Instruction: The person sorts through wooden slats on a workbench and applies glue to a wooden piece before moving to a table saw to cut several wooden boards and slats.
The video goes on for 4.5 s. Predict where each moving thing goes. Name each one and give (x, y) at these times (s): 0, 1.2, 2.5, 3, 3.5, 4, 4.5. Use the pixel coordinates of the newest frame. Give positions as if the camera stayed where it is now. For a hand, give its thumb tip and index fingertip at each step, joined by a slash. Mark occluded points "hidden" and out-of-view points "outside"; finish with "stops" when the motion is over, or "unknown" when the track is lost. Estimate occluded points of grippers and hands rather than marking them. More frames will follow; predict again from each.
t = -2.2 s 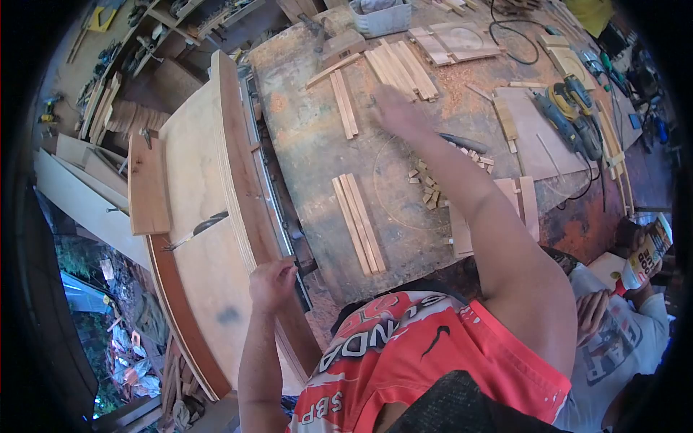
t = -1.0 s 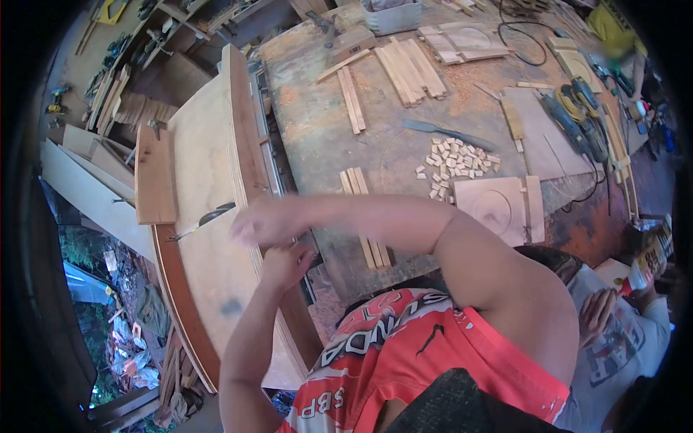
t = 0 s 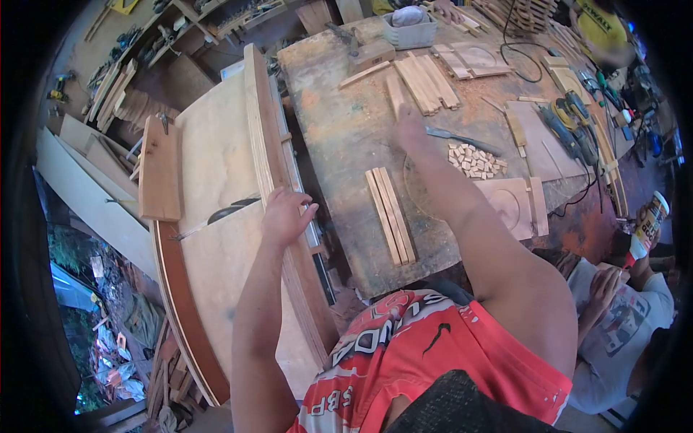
right hand: (400, 120)/(402, 104) (407, 106)/(407, 97) (406, 128)/(415, 108) (411, 122)/(428, 102) (419, 113)/(437, 97) (425, 105)/(443, 92) (407, 113)/(423, 94)

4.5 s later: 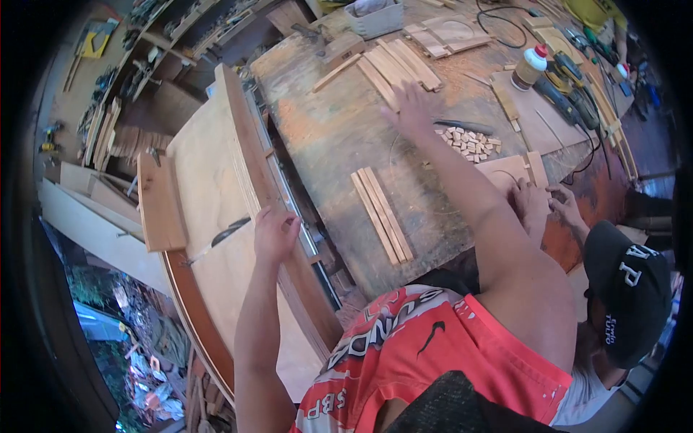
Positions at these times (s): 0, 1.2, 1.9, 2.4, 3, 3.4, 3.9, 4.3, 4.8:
thin wooden slat: (374, 218) (374, 215) (290, 421) (245, 371) (281, 355) (273, 356) (195, 355) (173, 343) (191, 288)
thin wooden slat: (382, 215) (379, 209) (298, 414) (247, 365) (284, 351) stops
thin wooden slat: (390, 213) (384, 203) (305, 412) (247, 362) (287, 348) stops
left hand: (298, 217)/(294, 217) (333, 412)/(326, 404) outside outside/(253, 431) (197, 385)/(197, 378) (197, 379)/(197, 375) (157, 348)/(162, 344) (151, 329)/(157, 335) (135, 253)/(138, 249)
right hand: (382, 106)/(397, 83) (370, 221)/(376, 197) outside/(270, 408) (253, 382)/(243, 367) (288, 366)/(285, 362) (274, 366)/(278, 358) (193, 367)/(195, 358) (184, 359)/(187, 351) (191, 306)/(196, 303)

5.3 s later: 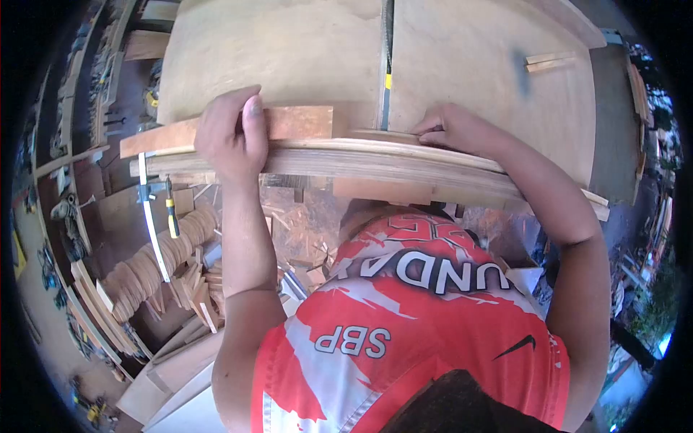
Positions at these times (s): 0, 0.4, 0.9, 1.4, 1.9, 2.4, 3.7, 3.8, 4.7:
left hand: (257, 93)/(257, 89) (255, 96)/(256, 90) (255, 95)/(256, 91) (256, 96)/(259, 91) (329, 234)/(330, 237) (383, 277)/(386, 273) (339, 306)/(336, 302) (329, 299)/(330, 299) (444, 221)/(448, 210)
right hand: (426, 138)/(418, 131) (453, 142)/(450, 139) (458, 157)/(453, 136) (459, 197)/(450, 147) (479, 208)/(468, 159) (476, 203)/(467, 152) (471, 184)/(462, 142) (474, 193)/(466, 155) (475, 201)/(468, 151)

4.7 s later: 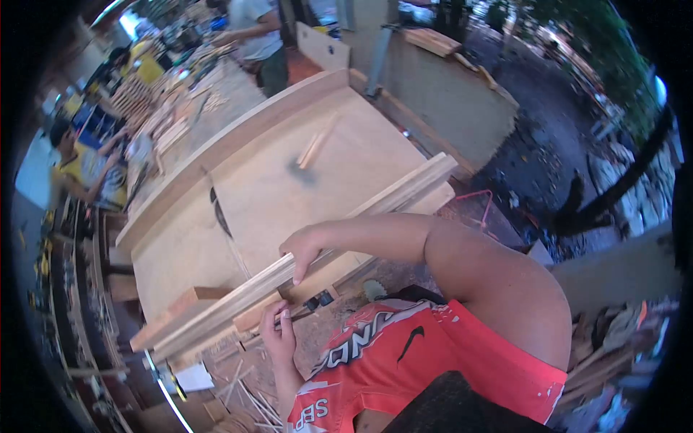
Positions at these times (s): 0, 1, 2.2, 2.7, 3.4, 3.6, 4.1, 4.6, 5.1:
reddish wooden board: (433, 40) (433, 40) (433, 40) (434, 38) (427, 25) (426, 33) (392, 119) (341, 177) (358, 176)
small wood offcut: hidden (465, 55) (415, 98) hidden hidden hidden hidden hidden hidden
left hand: (284, 308)/(283, 300) (369, 186)/(367, 196) (363, 190)/(371, 207) (370, 178)/(368, 193) (376, 168)/(371, 183) (362, 165)/(351, 172) (221, 126)/(202, 112) (219, 65)/(217, 21) (180, 183)/(184, 150)
right hand: (301, 282)/(290, 258) (453, 72)/(455, 71) (421, 101)/(421, 103) (444, 53)/(445, 40) (441, 30)/(439, 22) (440, 30)/(441, 23) (437, 114)/(423, 98) (401, 154)/(379, 155) (414, 154)/(396, 133)

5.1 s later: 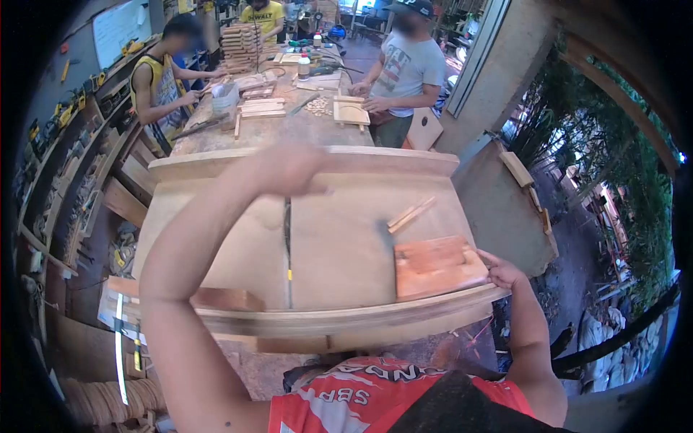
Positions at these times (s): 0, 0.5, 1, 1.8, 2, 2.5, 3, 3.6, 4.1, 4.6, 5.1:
reddish wooden board: (439, 267) (432, 271) (421, 271) (384, 271) (373, 264) (365, 248) (365, 248) (365, 248) (387, 268) (387, 266) (405, 271)
left hand: (322, 188)/(345, 158) (225, 373)/(275, 375) (193, 392)/(227, 403) (212, 274)/(210, 272) (213, 275)/(210, 274) (215, 274)/(210, 265) (210, 275)/(207, 262) (211, 275)/(207, 262) (212, 274)/(210, 263) (212, 273)/(210, 262) (250, 299)/(249, 292)
right hand: (487, 272)/(479, 246) (450, 267)/(461, 263) (448, 274)/(457, 266) (394, 253)/(402, 228) (376, 266)/(379, 242) (288, 146)/(285, 127) (288, 220)/(292, 224) (328, 307)/(324, 296) (396, 259)/(401, 241) (391, 245)/(396, 238) (401, 257)/(406, 245)

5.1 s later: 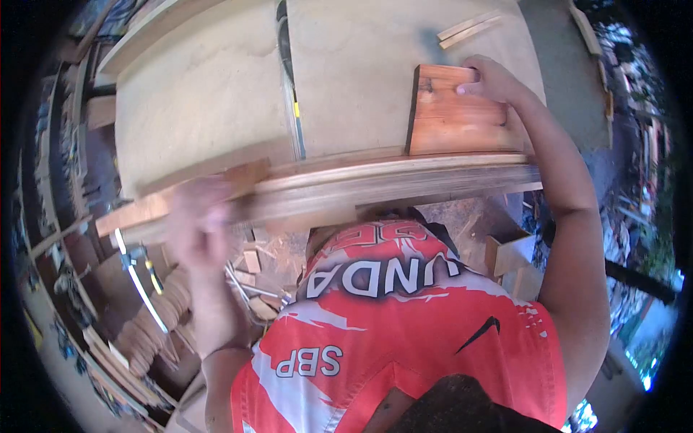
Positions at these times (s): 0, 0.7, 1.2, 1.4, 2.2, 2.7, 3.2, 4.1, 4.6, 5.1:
thin wooden slat: (316, 162) (363, 157) (364, 154) (361, 155) (360, 158) (362, 154) (303, 155) hidden hidden hidden
thin wooden slat: (471, 32) (471, 32) (472, 39) (469, 33) (437, 147) (449, 152) (449, 152) hidden hidden hidden
reddish wooden board: (466, 110) (401, 80) (393, 80) (393, 80) (393, 80) (393, 80) (387, 111) (393, 91) (402, 57) (401, 57)
plywood table saw sled: (292, 87) (302, 72) (310, 66) (313, 65) (313, 81) (313, 81) (292, 81) (274, 87) stops
left hand: (225, 199)/(222, 185) (368, 168)/(338, 161) (356, 166)/(335, 163) (356, 162)/(336, 162) (352, 162)/(333, 164) (349, 163)/(335, 164) (334, 163)/(328, 163) (356, 148)/(322, 140) (348, 148)/(329, 128) (279, 196)/(280, 189)
right hand: (457, 86)/(464, 70) (379, 46)/(394, 29) (492, 36)/(486, 24) (497, 33)/(490, 27) (482, 146)/(478, 143) (443, 88)/(441, 78) (397, 100)/(392, 56) (395, 86)/(384, 57) (394, 64)/(400, 42) (395, 60)/(404, 34)

